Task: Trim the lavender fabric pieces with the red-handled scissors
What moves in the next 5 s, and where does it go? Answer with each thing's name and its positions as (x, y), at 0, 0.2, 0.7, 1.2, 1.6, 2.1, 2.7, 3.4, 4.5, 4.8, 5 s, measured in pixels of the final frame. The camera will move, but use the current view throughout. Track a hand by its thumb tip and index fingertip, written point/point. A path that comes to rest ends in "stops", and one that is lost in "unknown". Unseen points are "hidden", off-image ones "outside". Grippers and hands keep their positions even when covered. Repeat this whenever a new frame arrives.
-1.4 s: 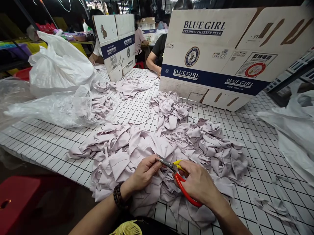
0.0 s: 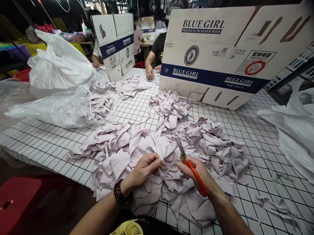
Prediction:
red and yellow handled scissors: (187, 164) (177, 166) (207, 160) (201, 154) (209, 138) (190, 203) (179, 146) (199, 145) (202, 170) (190, 153) (192, 145)
lavender fabric piece: (156, 148) (158, 146) (152, 154) (130, 63) (130, 86) stops
lavender fabric piece: hidden hidden hidden hidden hidden (174, 159) (165, 158) (181, 154) (185, 152) (175, 151) (175, 147)
left hand: (162, 160)/(164, 166) (162, 158)/(167, 163) (158, 145)/(154, 153) (139, 48)/(140, 53) (183, 134)/(183, 144) (181, 160)/(177, 162) (171, 187)/(170, 176) (183, 166)/(187, 170) (184, 165)/(188, 169) unknown
right hand: (174, 166)/(185, 171) (162, 173)/(169, 162) (188, 155)/(196, 161) (193, 148)/(195, 149) (193, 134)/(198, 139) (173, 207)/(180, 204) (180, 149)/(182, 147) (187, 146)/(194, 146) (189, 163)/(194, 162) (181, 151)/(184, 150) (180, 145)/(185, 143)

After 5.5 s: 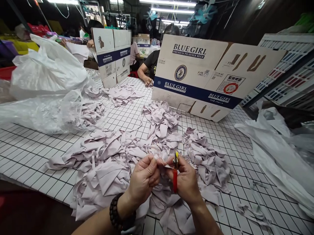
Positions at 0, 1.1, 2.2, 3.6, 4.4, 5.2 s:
red and yellow handled scissors: (175, 169) (186, 193) (183, 194) (183, 164) (202, 168) (182, 204)
lavender fabric piece: (161, 163) (168, 169) (166, 169) (162, 170) (162, 166) (153, 162)
left hand: (157, 159)/(159, 165) (169, 175)/(168, 184) (165, 173)/(166, 185) (161, 183)/(160, 195) (143, 147)/(138, 144) (181, 166)/(180, 178)
right hand: (164, 168)/(168, 166) (175, 197)/(187, 196) (175, 193)/(186, 200) (176, 166)/(177, 162) (187, 165)/(195, 166) (189, 190)/(179, 193)

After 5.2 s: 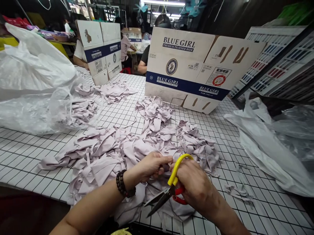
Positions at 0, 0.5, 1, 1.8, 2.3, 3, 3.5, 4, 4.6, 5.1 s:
red and yellow handled scissors: (173, 187) (186, 164) (171, 155) (179, 172) (177, 174) (177, 175) (177, 175) (181, 166) (196, 154) (169, 134)
lavender fabric piece: (146, 153) (146, 151) (144, 150) (143, 151) (143, 151) (143, 151) (143, 151) (144, 151) (137, 158) (113, 91)
left hand: (173, 154)/(173, 166) (169, 155)/(171, 156) (161, 157)/(165, 164) (161, 158)/(162, 167) (160, 161)/(160, 171) (161, 162)/(165, 171) (160, 163)/(164, 172) (159, 157)/(164, 166) (147, 133)/(147, 145) (147, 93)/(146, 89)
right hand: (180, 174)/(171, 177) (172, 162)/(177, 159) (157, 153)/(162, 151) (171, 174)/(179, 171) (170, 173)/(179, 173) (170, 174)/(182, 178) (171, 174)/(185, 179) (163, 175)/(171, 167) (181, 152)/(188, 156) (167, 135)/(170, 135)

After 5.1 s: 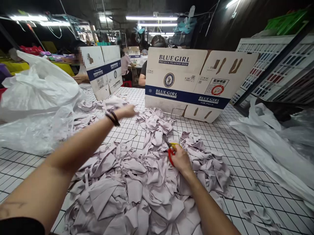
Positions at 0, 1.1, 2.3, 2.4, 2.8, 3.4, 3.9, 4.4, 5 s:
red and yellow handled scissors: (171, 149) (203, 129) (160, 186) (164, 184) (187, 184) (166, 175) (176, 182) (206, 206) (192, 212)
lavender fabric piece: hidden (156, 160) (149, 169) (145, 169) (156, 177) (148, 184) (143, 176) (140, 168) (147, 179)
left hand: (145, 108)/(145, 104) (135, 150)/(135, 155) (139, 187)/(144, 178) (146, 190)/(153, 183) (154, 180)/(154, 183) (152, 173)/(142, 180) (144, 178)/(159, 191) (144, 132)/(144, 136) (163, 198)/(165, 224)
right hand: (169, 150)/(172, 150) (186, 135)/(193, 132) (144, 192)/(153, 189) (151, 191)/(157, 188) (176, 190)/(178, 186) (151, 185)/(159, 178) (155, 186)/(161, 183) (178, 209)/(181, 203) (171, 209)/(173, 212)

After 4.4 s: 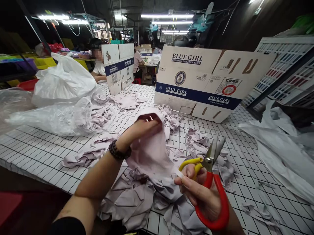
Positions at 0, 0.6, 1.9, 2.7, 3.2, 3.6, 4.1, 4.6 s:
red and yellow handled scissors: (208, 178) (195, 190) (165, 164) (174, 179) (172, 180) stops
lavender fabric piece: (152, 149) (156, 162) (149, 152) (150, 154) (148, 154) stops
left hand: (156, 122)/(155, 125) (170, 177)/(169, 198) (152, 164)/(156, 170) (155, 168)/(156, 178) stops
right hand: (184, 178)/(186, 176) (177, 185)/(178, 190) (152, 164)/(158, 162) (167, 181)/(175, 179) (166, 183)/(174, 181) (165, 185)/(176, 183) (165, 183)/(178, 185) (164, 181)/(181, 184)

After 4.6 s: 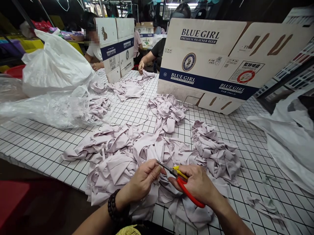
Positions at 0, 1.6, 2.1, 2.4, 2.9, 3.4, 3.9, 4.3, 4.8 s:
red and yellow handled scissors: (180, 179) (208, 167) (174, 171) (266, 153) (191, 154) (194, 154) (194, 151) (161, 158) (173, 162)
lavender fabric piece: (152, 150) (157, 154) (149, 150) (161, 150) (164, 147) (169, 150) (166, 148) (152, 150) (159, 152)
left hand: (160, 166)/(164, 175) (136, 140)/(136, 142) (132, 135)/(132, 136) (109, 100)/(113, 102) (147, 128)/(145, 130) (161, 151)/(155, 151) (139, 148)/(140, 149) (150, 167)/(145, 157) (160, 169)/(161, 173)
right hand: (170, 179)/(189, 182) (191, 166)/(197, 165) (169, 169)/(172, 169) (217, 153)/(235, 154) (178, 157)/(185, 154) (181, 158)/(187, 155) (188, 153)/(193, 152) (148, 155)/(151, 161) (159, 163)/(167, 161)

